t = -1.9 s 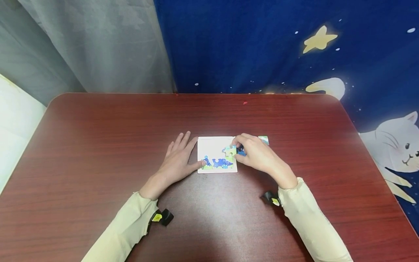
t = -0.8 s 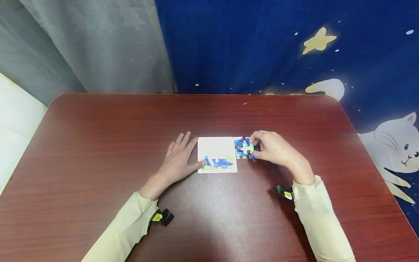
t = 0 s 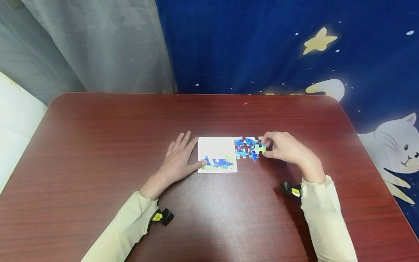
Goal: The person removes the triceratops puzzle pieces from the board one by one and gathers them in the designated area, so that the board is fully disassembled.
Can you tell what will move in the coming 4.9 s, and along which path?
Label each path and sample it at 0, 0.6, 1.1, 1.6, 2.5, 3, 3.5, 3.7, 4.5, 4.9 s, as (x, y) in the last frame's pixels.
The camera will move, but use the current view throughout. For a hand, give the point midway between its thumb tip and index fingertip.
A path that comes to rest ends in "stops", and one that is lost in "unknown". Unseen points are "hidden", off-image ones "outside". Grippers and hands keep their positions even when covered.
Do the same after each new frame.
light green and blue puzzle piece: (260, 148) (265, 150) (267, 151) stops
right hand: (261, 150) (265, 151) stops

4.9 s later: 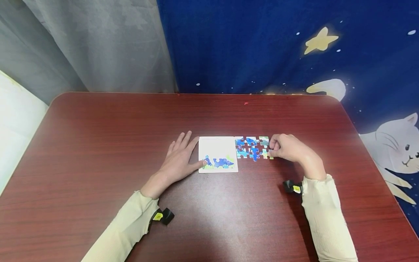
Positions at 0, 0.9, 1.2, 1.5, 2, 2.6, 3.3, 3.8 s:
right hand: (267, 152) (267, 149) (267, 150) (263, 150) (240, 156) (204, 168) (208, 166) (211, 165)

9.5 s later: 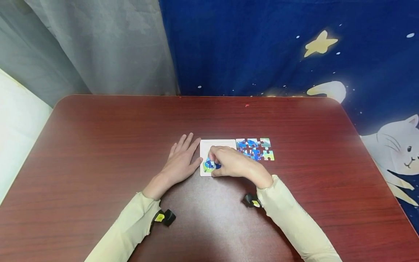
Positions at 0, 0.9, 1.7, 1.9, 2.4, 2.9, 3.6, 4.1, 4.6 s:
green and blue corner puzzle piece: (209, 166) (212, 162) (247, 161) (247, 165) (246, 167) stops
right hand: (208, 169) (213, 163) (249, 163) (249, 166) (246, 169) stops

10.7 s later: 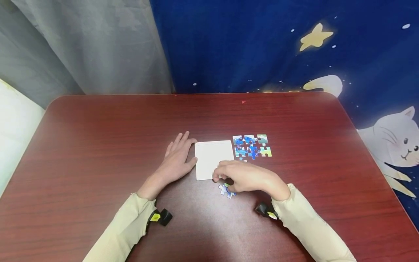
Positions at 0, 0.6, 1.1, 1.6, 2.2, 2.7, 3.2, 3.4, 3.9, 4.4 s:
dark blue edge puzzle piece: (227, 191) (225, 195) (217, 195) (213, 190) (216, 191) (216, 192) (230, 176) (244, 170) (257, 164) (258, 163)
right hand: (219, 186) (221, 192) (217, 194) (220, 194) (215, 191) (217, 194) (230, 179) (242, 173) (255, 166) (257, 164)

